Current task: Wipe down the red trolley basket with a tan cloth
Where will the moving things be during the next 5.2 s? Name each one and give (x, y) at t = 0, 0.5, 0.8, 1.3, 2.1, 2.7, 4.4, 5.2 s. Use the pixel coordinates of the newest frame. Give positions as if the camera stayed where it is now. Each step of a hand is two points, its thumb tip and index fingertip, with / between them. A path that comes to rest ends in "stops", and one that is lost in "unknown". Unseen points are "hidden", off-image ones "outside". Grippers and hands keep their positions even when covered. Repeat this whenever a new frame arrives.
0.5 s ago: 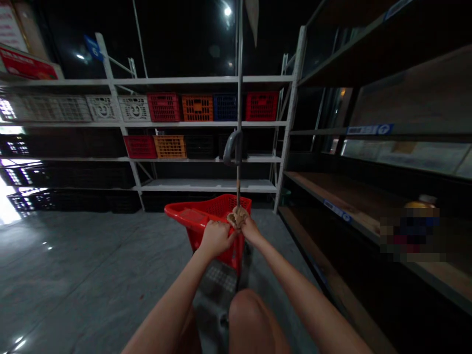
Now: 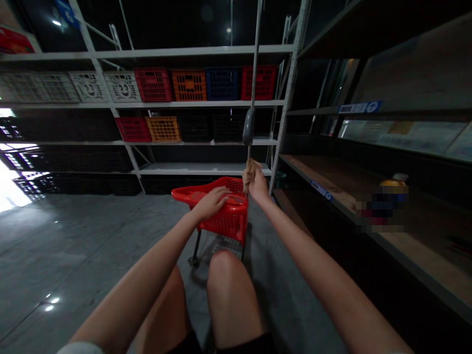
red shopping trolley: (220, 206) (221, 209) (226, 209) (237, 206) (239, 208) (242, 204) (234, 200) (234, 208)
tan cloth: hidden hidden (241, 206) (277, 206) (259, 200) (278, 208) hidden (270, 214)
left hand: (226, 198)/(230, 194) (201, 198)/(199, 200) (218, 199)/(206, 208) (222, 196)/(209, 207) (230, 201)/(223, 209) (235, 197)/(232, 205) (255, 203)/(250, 205) (260, 215)/(256, 217)

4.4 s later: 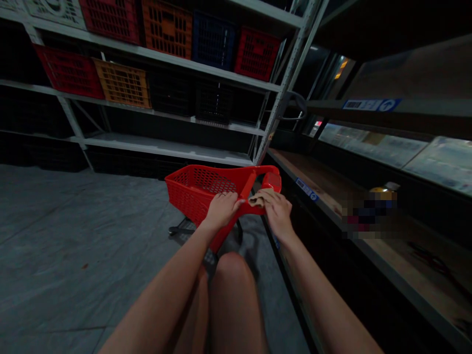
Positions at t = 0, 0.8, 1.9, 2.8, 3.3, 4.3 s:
red shopping trolley: (215, 195) (215, 205) (214, 200) (211, 204) (211, 205) (210, 211)
tan cloth: hidden (261, 216) (250, 190) (274, 215) (248, 208) (281, 196)
left hand: (243, 201)/(236, 201) (248, 216)/(242, 217) (244, 216)/(239, 219) (246, 217)/(239, 218) (238, 214)/(235, 216) (206, 218)/(202, 214)

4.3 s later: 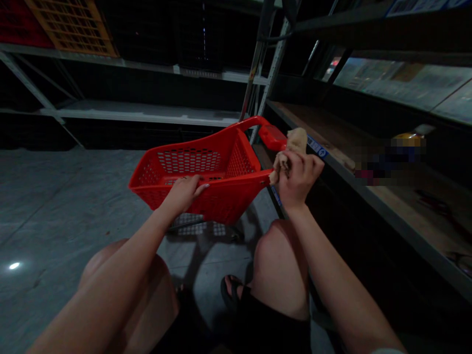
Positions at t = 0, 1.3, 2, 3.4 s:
red shopping trolley: (210, 177) (218, 172) (214, 168) (214, 169)
tan cloth: (290, 153) hidden (222, 184) (251, 176)
left hand: (207, 185)/(202, 181) (208, 192)/(208, 181) (192, 192)/(193, 190) (193, 202)/(199, 198)

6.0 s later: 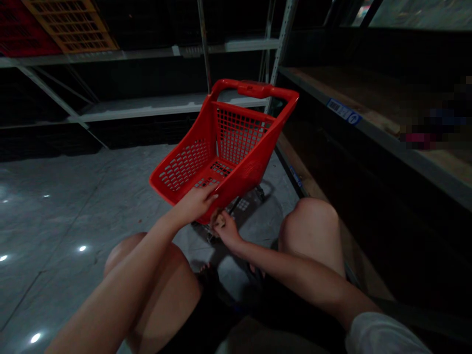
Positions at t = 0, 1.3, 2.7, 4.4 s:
red shopping trolley: (220, 152) (209, 155) (208, 148) (201, 151)
tan cloth: (217, 221) (264, 134) (240, 173) (229, 214)
left hand: (217, 196)/(223, 189) (208, 202)/(217, 195) (228, 208)/(231, 186) (214, 207)/(216, 206)
right hand: (216, 220)/(217, 215) (264, 137)/(269, 131) (235, 187)/(234, 177) (227, 216)/(231, 209)

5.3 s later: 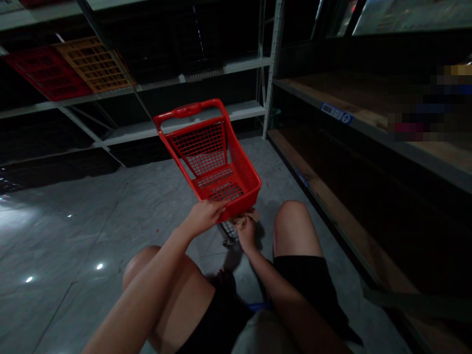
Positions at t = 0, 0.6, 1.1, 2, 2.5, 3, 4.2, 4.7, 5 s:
red shopping trolley: (212, 162) (211, 163) (206, 162) (198, 166) (195, 168) (195, 171) stops
tan cloth: (246, 218) (244, 222) (242, 223) (247, 205) (251, 190) (244, 205) (247, 199) (237, 179) (226, 215)
left hand: (224, 210)/(228, 204) (229, 209)/(226, 210) (235, 203)/(237, 201) (233, 191)/(233, 188) (212, 183)/(210, 185) (215, 183)/(216, 183) (197, 181)/(192, 178) (192, 185)/(185, 189) (193, 184)/(186, 189)
right hand: (240, 222)/(240, 221) (238, 225)/(239, 220) (242, 223)/(243, 220) (244, 208)/(247, 202) (248, 192)/(252, 184) (243, 205)/(243, 203) (247, 202)/(246, 199) (234, 185)/(235, 179) (225, 213)/(225, 214)

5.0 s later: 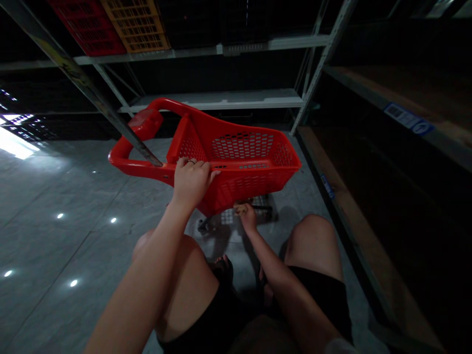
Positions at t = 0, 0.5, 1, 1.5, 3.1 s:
tan cloth: (241, 208) (232, 169) (235, 199) (285, 188) (277, 174)
left hand: (218, 170)/(208, 174) (216, 171)/(209, 174) (218, 170)/(209, 174) (218, 170)/(210, 175) (223, 174)/(226, 169)
right hand: (241, 206)/(240, 207) (232, 178)/(228, 173) (238, 202)/(237, 196) (282, 192)/(284, 187) (279, 172)/(285, 169)

